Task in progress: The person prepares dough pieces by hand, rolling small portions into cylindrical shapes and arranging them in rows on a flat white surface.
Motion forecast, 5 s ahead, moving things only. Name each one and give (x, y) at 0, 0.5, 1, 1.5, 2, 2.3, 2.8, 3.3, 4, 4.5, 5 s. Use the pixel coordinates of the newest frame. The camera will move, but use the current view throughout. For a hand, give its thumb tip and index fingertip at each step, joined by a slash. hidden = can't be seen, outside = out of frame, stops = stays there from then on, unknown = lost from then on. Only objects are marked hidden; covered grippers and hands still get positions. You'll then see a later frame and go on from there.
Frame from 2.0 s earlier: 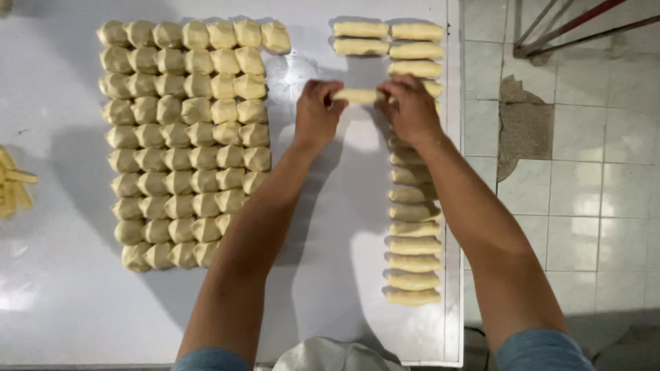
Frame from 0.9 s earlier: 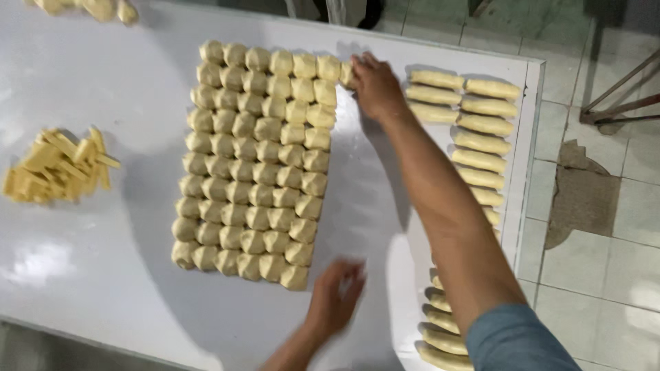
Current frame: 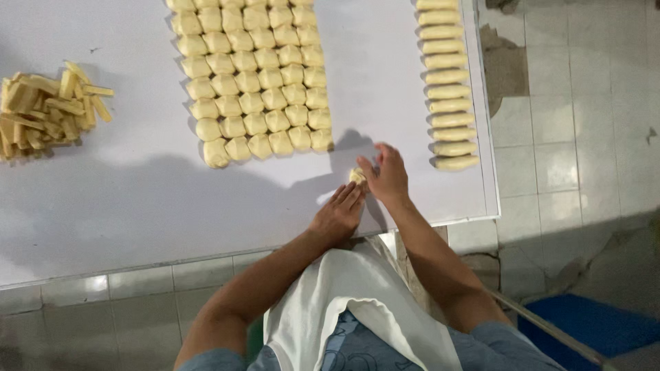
dough piece: (358, 177) (362, 172) (365, 161) (368, 162) (368, 162) (368, 162) (368, 162) (368, 162) (368, 162) (356, 168) (354, 174)
pile of yellow cheese sticks: (49, 111) (49, 111) (49, 111) (49, 111) (50, 90) (36, 90) (37, 95) (38, 110) (80, 125) stops
yellow cheese stick: hidden hidden hidden hidden hidden hidden hidden hidden hidden (346, 162) (357, 153)
left hand: (356, 210)/(360, 193) (371, 212)/(369, 183) (359, 201)/(360, 188) (306, 198)/(306, 196) (90, 95)/(35, 103) (37, 69)/outside (78, 83)/(59, 75) (173, 144)/(161, 131) (158, 138)/(147, 135) (333, 164)/(336, 160) (354, 153)/(348, 144)
right hand: (358, 159)/(376, 146) (338, 132)/(354, 98) (367, 184)/(364, 173) (382, 196)/(379, 188) (392, 196)/(392, 188) (394, 196)/(395, 189) (388, 192)/(389, 183) (389, 189)/(389, 183) (385, 189)/(386, 184) (363, 169)/(366, 154) (368, 153)/(374, 146)

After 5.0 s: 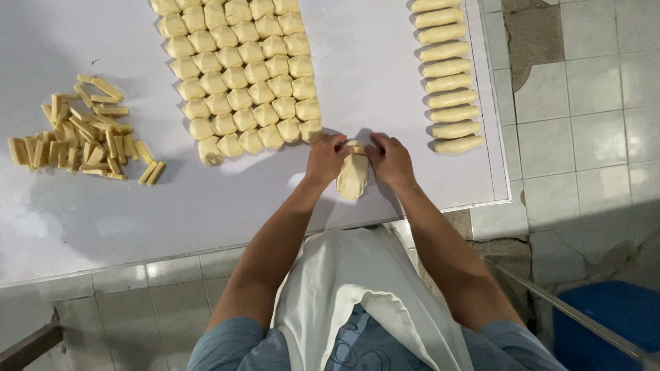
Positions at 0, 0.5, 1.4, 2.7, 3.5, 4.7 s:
dough piece: (353, 171) (356, 171) (350, 184) (337, 133) (335, 179) outside
left hand: (352, 149)/(345, 141) (355, 160)/(342, 149) (352, 188)/(350, 175) (301, 220)/(291, 204) (341, 192)/(338, 171) (371, 23)/(368, 10)
right hand: (366, 148)/(372, 141) (362, 164)/(376, 156) (366, 189)/(373, 174) (343, 107)/(366, 73) (359, 198)/(372, 165) (403, 19)/(402, 7)

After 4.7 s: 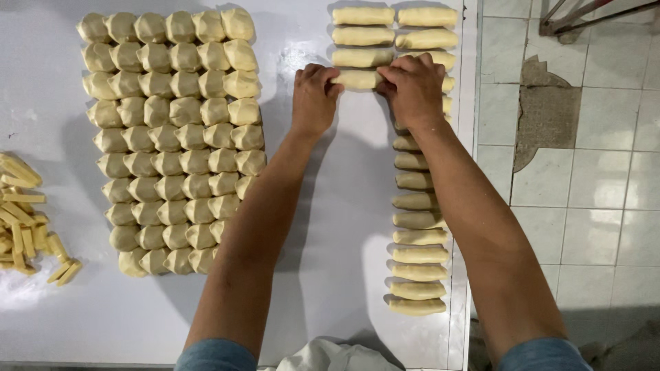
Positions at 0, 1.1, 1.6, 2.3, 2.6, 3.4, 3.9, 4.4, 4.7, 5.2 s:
dough piece: (358, 79) (222, 197) stops
dough piece: hidden (264, 213) (321, 257) (324, 255) (327, 257) (337, 244) (312, 259) (311, 260) (309, 268) (321, 255)
yellow cheese stick: (60, 271) (60, 271) (60, 271) (60, 271) (60, 271) (60, 271) (241, 285) (302, 264) hidden hidden
left hand: (340, 87)/(336, 74) (200, 295)/(200, 283) (272, 302)/(274, 292) (329, 302)/(329, 268) (325, 292)/(330, 279) (103, 213)/(91, 208) (243, 266)/(241, 260) (302, 241)/(302, 221) (308, 263)/(298, 252) (308, 263)/(313, 246)
right hand: (379, 87)/(379, 73) (260, 233)/(264, 215) (315, 270)/(332, 258) (298, 216)/(322, 180) (319, 227)/(327, 211) (311, 298)/(315, 280) (316, 284)/(324, 257) (319, 245)/(325, 232) (316, 267)/(330, 261) (326, 265)/(338, 242)

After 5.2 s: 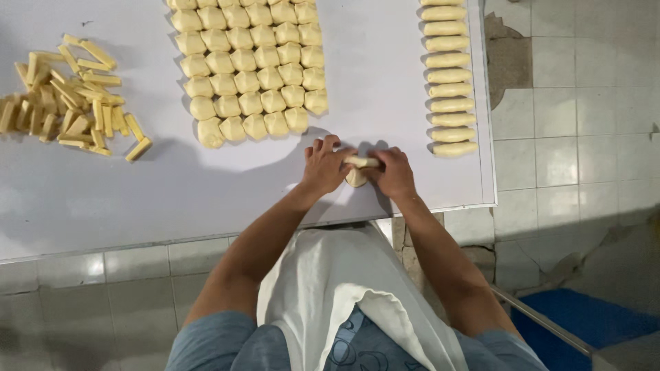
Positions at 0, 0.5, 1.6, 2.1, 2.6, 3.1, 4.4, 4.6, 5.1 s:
dough piece: (359, 167) (343, 167) (342, 111) (358, 150) (358, 161) (455, 13) outside stops
dough piece: (317, 102) (317, 102) (317, 102) (317, 102) (317, 102) hidden (343, 95) (334, 108) (373, 140)
left hand: (351, 169)/(355, 153) (349, 171)/(352, 156) (298, 211)/(287, 189) (304, 204)/(294, 182) (357, 176)/(361, 155) (382, 82)/(383, 68) (318, 198)/(318, 190) (309, 186)/(310, 177) (368, 179)/(374, 155)
right hand: (364, 174)/(373, 154) (361, 180)/(370, 162) (353, 86)/(384, 61) (343, 133)/(368, 107) (382, 175)/(388, 154) (413, 77)/(415, 64) (341, 105)/(336, 86) (335, 115)/(337, 105) (366, 122)/(389, 104)

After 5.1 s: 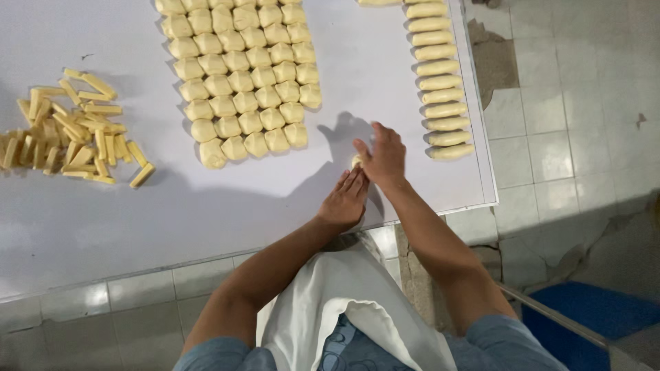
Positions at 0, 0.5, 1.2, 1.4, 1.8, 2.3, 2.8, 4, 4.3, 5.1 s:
dough piece: (360, 163) (360, 169) (365, 154) (364, 169) (358, 159) (344, 188) (342, 181) (343, 185) (345, 203) (343, 140)
yellow cheese stick: (142, 175) (142, 175) (142, 175) (142, 175) (241, 179) (355, 170) hidden hidden hidden hidden
left hand: (359, 199)/(364, 175) (367, 210)/(364, 186) (298, 194)/(295, 187) (169, 179)/(149, 170) (243, 177)/(243, 171) (340, 165)/(339, 163) (344, 170)/(328, 160) (342, 187)/(341, 174) (342, 210)/(341, 184) (295, 240)/(271, 208)
right hand: (353, 144)/(374, 126) (339, 131)/(349, 103) (360, 204)/(361, 188) (357, 220)/(357, 206) (339, 194)/(342, 168) (360, 168)/(362, 165) (354, 170)/(362, 165) (346, 189)/(352, 171) (358, 204)/(359, 188) (332, 119)/(357, 91)

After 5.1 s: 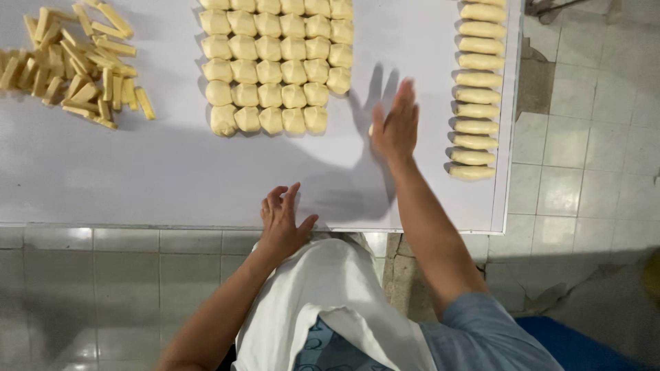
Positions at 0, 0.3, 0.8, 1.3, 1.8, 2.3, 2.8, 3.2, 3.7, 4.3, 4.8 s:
dough piece: (385, 131) (383, 169) (351, 173) (422, 138) (445, 46) (448, 10) (448, 10) (448, 10) (448, 10) hidden hidden
dough piece: (338, 80) (338, 80) (338, 80) (338, 80) (338, 80) (338, 80) (341, 83) (364, 167) (370, 167) (375, 151) (382, 144)
left hand: (313, 220)/(296, 184) (309, 218)/(289, 183) (332, 189)/(334, 167) (391, 152)/(390, 136) (400, 67)/(401, 51) (398, 85)/(397, 60) (293, 210)/(293, 198) (283, 216)/(283, 208) (364, 201)/(370, 171) (364, 182)/(366, 172) (368, 200)/(370, 176)
right hand: (375, 108)/(406, 84) (350, 183)/(376, 155) (357, 190)/(378, 165) (423, 151)/(425, 138) (434, 71)/(440, 61) (442, 67)/(455, 45) (340, 94)/(344, 84) (374, 160)/(385, 156) (346, 139)/(363, 104) (347, 131)/(349, 118) (371, 197)/(374, 178)

